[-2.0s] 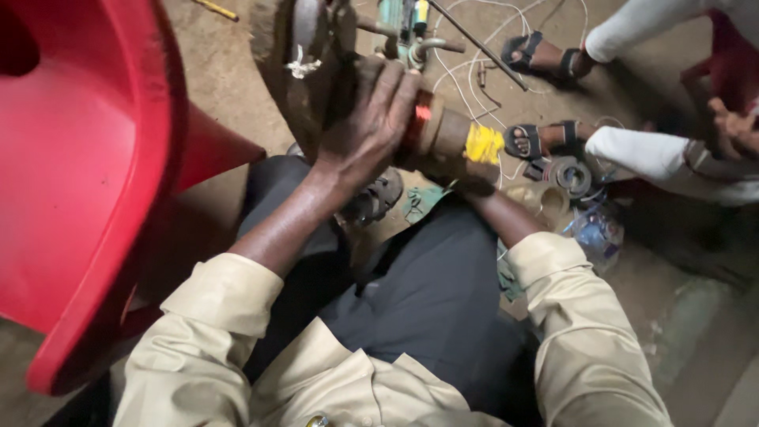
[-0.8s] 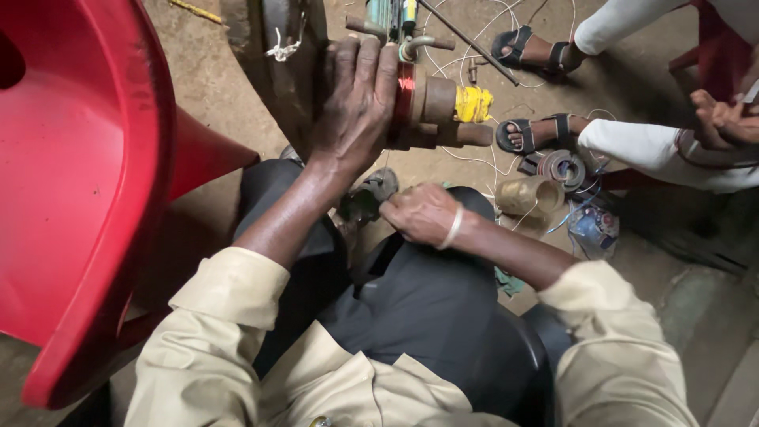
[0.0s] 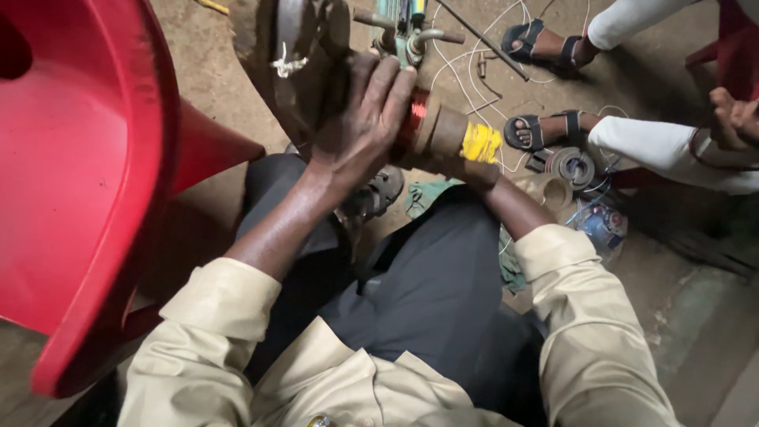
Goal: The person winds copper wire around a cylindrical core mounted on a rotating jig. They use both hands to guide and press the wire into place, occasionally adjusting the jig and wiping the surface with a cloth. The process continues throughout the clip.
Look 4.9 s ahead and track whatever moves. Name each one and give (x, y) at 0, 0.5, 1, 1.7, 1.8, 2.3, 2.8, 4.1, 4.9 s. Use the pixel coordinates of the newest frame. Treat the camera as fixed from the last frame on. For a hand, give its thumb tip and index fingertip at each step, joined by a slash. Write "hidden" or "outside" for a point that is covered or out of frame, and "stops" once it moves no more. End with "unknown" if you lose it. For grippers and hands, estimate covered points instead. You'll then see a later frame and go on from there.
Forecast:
wooden winding jig with coil core: (353, 93) (367, 79) (365, 111) (360, 86) (367, 102) (372, 93) (379, 108) (367, 84) (364, 117)
small green cloth piece: (379, 200) (385, 200) (443, 97) (414, 137) (431, 74) (431, 84) (431, 93) (404, 168) (393, 189)
left hand: (392, 110)/(407, 66) (400, 96)/(411, 49) (406, 126)/(419, 84) (404, 99)/(414, 54) (402, 116)/(414, 72) (406, 105)/(416, 61) (409, 119)/(412, 76) (398, 99)/(412, 54) (405, 130)/(418, 91)
right hand: (405, 147)/(395, 137) (420, 202)/(419, 194) (447, 104)/(445, 93) (438, 147)/(458, 123) (468, 70)/(467, 69) (402, 185)/(396, 176) (468, 91)/(463, 85) (413, 183)/(414, 179) (438, 124)/(430, 115)

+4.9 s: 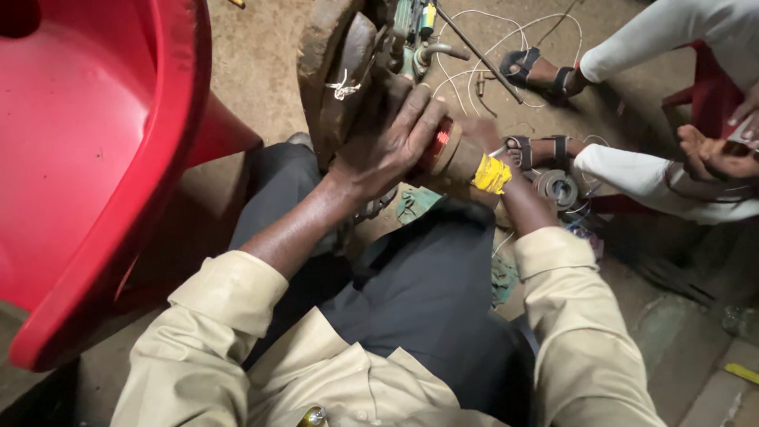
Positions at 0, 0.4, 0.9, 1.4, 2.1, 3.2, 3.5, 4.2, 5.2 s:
wooden winding jig with coil core: (382, 114) (388, 85) (386, 106) (384, 88) (393, 82) (401, 88) (398, 91) (383, 81) (386, 77)
small green cloth piece: (393, 191) (386, 201) (457, 78) (418, 145) (373, 226) (362, 248) (361, 247) (355, 245) (353, 244)
left hand: (419, 131)/(436, 95) (423, 102)/(434, 59) (420, 125)/(437, 85) (418, 104)/(434, 65) (419, 103)/(442, 58) (422, 118)/(458, 78) (422, 119)/(454, 78) (408, 117)/(446, 77) (406, 112)/(444, 75)
right hand: (442, 134)/(436, 124) (412, 219)/(410, 215) (471, 77)/(470, 74) (401, 172)/(402, 163) (409, 245)/(393, 222) (375, 261)/(384, 259) (373, 261)/(383, 260) stops

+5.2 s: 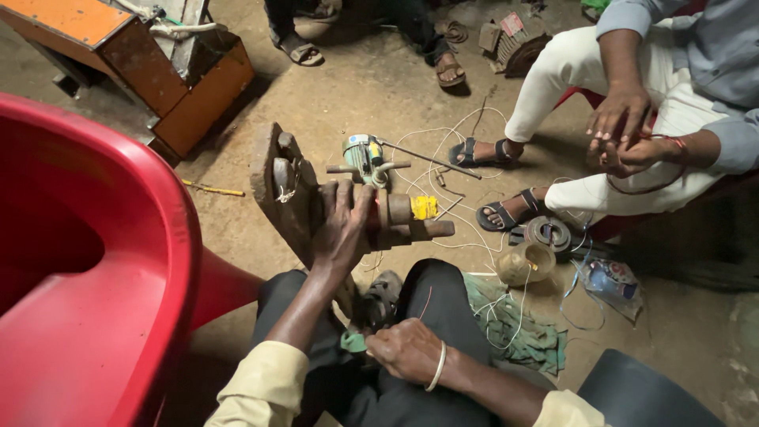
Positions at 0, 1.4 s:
wooden winding jig with coil core: (330, 204) (328, 222)
small green cloth piece: (352, 342) (380, 224)
thin copper wire: (426, 302) (541, 238)
left hand: (356, 221)/(369, 187) (365, 235)/(379, 205)
right hand: (371, 354)/(382, 350) (411, 204)/(401, 202)

